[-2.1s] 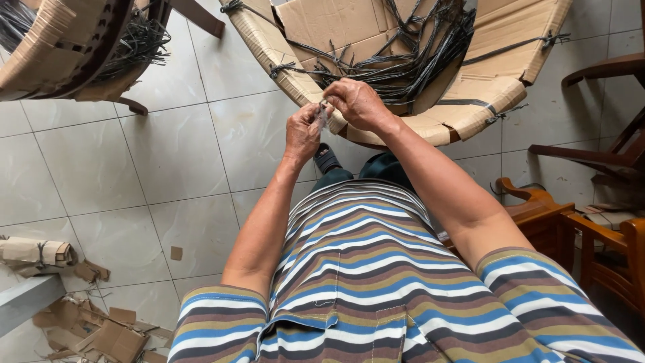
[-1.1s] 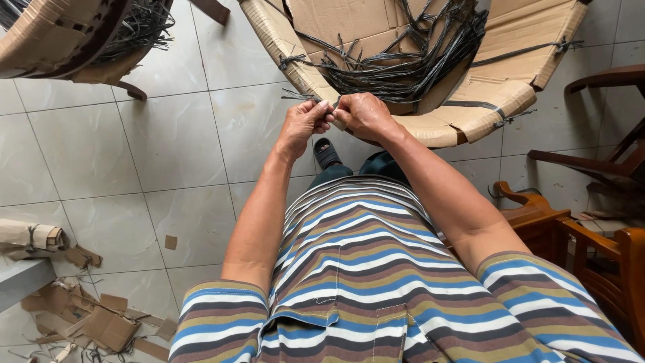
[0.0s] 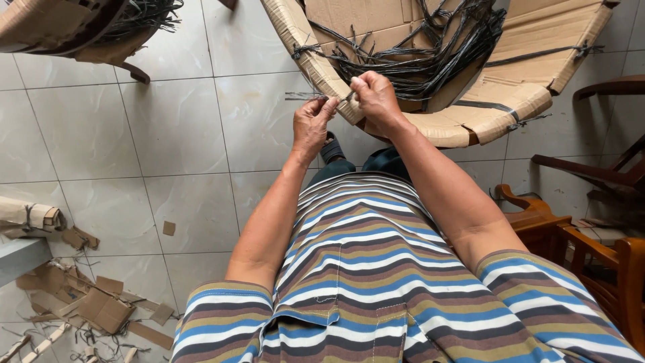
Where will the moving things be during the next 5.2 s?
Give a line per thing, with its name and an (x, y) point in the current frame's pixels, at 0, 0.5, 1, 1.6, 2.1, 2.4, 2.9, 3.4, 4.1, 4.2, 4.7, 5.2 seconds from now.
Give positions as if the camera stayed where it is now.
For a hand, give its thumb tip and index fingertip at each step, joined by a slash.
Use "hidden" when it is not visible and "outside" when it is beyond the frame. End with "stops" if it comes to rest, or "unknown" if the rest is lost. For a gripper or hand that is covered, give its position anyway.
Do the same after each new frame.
black plastic twine piece: (339, 99) (339, 104) (350, 86) (340, 96) (336, 94) (332, 97) (334, 97) (333, 99) (339, 97) (341, 96) (342, 98) (334, 99)
left hand: (337, 98)/(339, 104) (320, 100)/(325, 104) (347, 89)/(350, 95) (337, 90)/(341, 99) (333, 89)/(336, 92) (325, 99)/(334, 90) (333, 101)/(328, 87) (329, 103)/(320, 85) (328, 107)/(321, 94) (327, 109)/(320, 95) (323, 116)/(319, 102) (330, 118)/(324, 112)
right hand: (353, 78)/(349, 86) (367, 82)/(364, 92) (354, 79)/(357, 85) (351, 96)/(350, 89) (343, 103)/(340, 100) (341, 103)/(336, 99) (347, 102)/(336, 98) (346, 103)/(335, 98) (349, 77)/(349, 83) (351, 76)/(351, 82) (355, 73)/(355, 78) (386, 72)/(382, 79)

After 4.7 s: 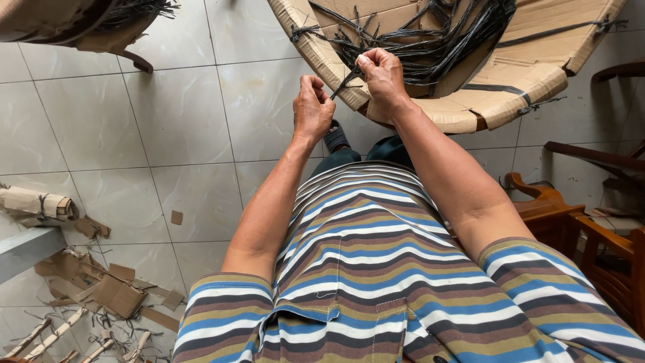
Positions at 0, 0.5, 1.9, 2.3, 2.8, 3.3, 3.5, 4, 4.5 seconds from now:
black plastic twine piece: hidden hidden hidden (424, 43) (442, 43) (426, 87) (429, 92) (448, 60) (438, 57)
left hand: (325, 103)/(320, 88) (331, 105)/(325, 99) (381, 89)/(379, 88) (379, 92)/(378, 87) (380, 91)/(377, 88) (419, 71)/(419, 69) (401, 62)/(408, 67) (371, 47)/(379, 52) (365, 55)/(373, 56)
right hand: (358, 57)/(358, 63) (390, 55)/(386, 63) (431, 52)/(423, 51) (431, 47)/(427, 44) (454, 54)/(446, 50) (439, 105)/(432, 100) (453, 98)/(448, 97) (514, 59)/(510, 63) (506, 55)/(502, 60)

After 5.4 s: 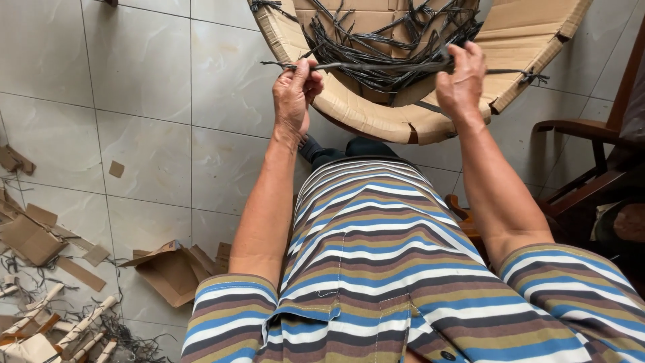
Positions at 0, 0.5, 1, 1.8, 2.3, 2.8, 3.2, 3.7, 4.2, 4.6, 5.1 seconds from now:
black plastic twine piece: (375, 67) (336, 85) (400, 38) (356, 80) (337, 98) (329, 104) (318, 111) (316, 115) (324, 100) (324, 103) (320, 111)
left hand: (304, 61)/(316, 64) (305, 73)/(317, 76) (287, 113)/(295, 112) (313, 146)/(318, 146) (338, 108)/(339, 97) (306, 106)/(318, 108) (302, 116)/(313, 119) (309, 113)/(317, 118) (327, 108)/(331, 95) (333, 105)/(339, 116) (328, 107)/(335, 99)
right hand: (442, 72)/(444, 49) (352, 94)/(352, 102) (405, 52)/(398, 48) (357, 82)/(363, 81) (356, 87)/(366, 87) (350, 90)/(361, 92) (351, 91)/(354, 96) (351, 101)/(351, 106) (330, 110)/(333, 110) (329, 71)/(323, 77) (325, 90)/(336, 97)

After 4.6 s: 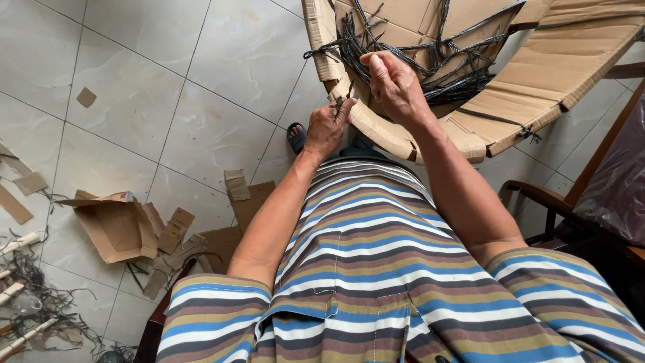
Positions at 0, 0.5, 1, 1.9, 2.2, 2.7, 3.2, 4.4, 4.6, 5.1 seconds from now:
black plastic twine piece: (346, 97) (340, 103) (348, 98) (337, 98) (338, 100) (338, 101) (340, 112) (336, 117) (336, 117) (342, 109)
left hand: (352, 102)/(353, 115) (348, 102)/(355, 96) (345, 104)/(347, 97) (340, 92)/(344, 102) (336, 87)/(341, 99) (333, 81)/(339, 100) (323, 86)/(322, 71) (316, 113)/(330, 119) (323, 96)/(343, 120) (340, 106)/(341, 126)
right hand: (365, 66)/(355, 70) (353, 84)/(361, 94) (367, 76)/(373, 89) (347, 105)/(347, 87) (347, 102)/(350, 90) (338, 106)/(339, 103) (347, 107)/(344, 108) (343, 107)/(346, 113) (341, 105)/(345, 111) (343, 103)/(343, 105)

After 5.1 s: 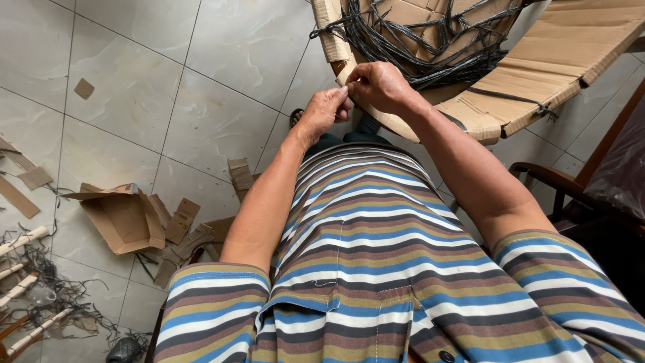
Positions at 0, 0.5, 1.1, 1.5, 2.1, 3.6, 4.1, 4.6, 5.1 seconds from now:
black plastic twine piece: (349, 91) (355, 86) (364, 83) (367, 83) (359, 72) (348, 69) (346, 69) (350, 86) (351, 84)
left hand: (347, 87)/(348, 108) (338, 92)/(340, 111) (351, 75)/(354, 95) (361, 85)/(361, 77) (359, 86)/(360, 88) (349, 84)/(346, 57) (343, 85)/(344, 57) (350, 91)/(349, 79) (345, 89)/(341, 95)
right hand: (349, 85)/(350, 87) (374, 86)/(376, 84) (384, 101)/(381, 100) (395, 96)/(394, 96) (367, 60)/(359, 49) (357, 75)/(353, 73) (357, 82)/(354, 83) (351, 77)/(353, 87) (351, 78)/(356, 83)

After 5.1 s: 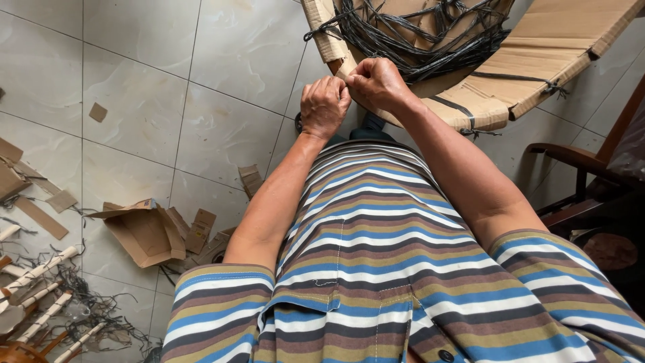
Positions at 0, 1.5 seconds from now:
left hand: (342, 88)/(339, 95) (336, 132)/(337, 140)
right hand: (348, 77)/(353, 82) (387, 120)/(399, 104)

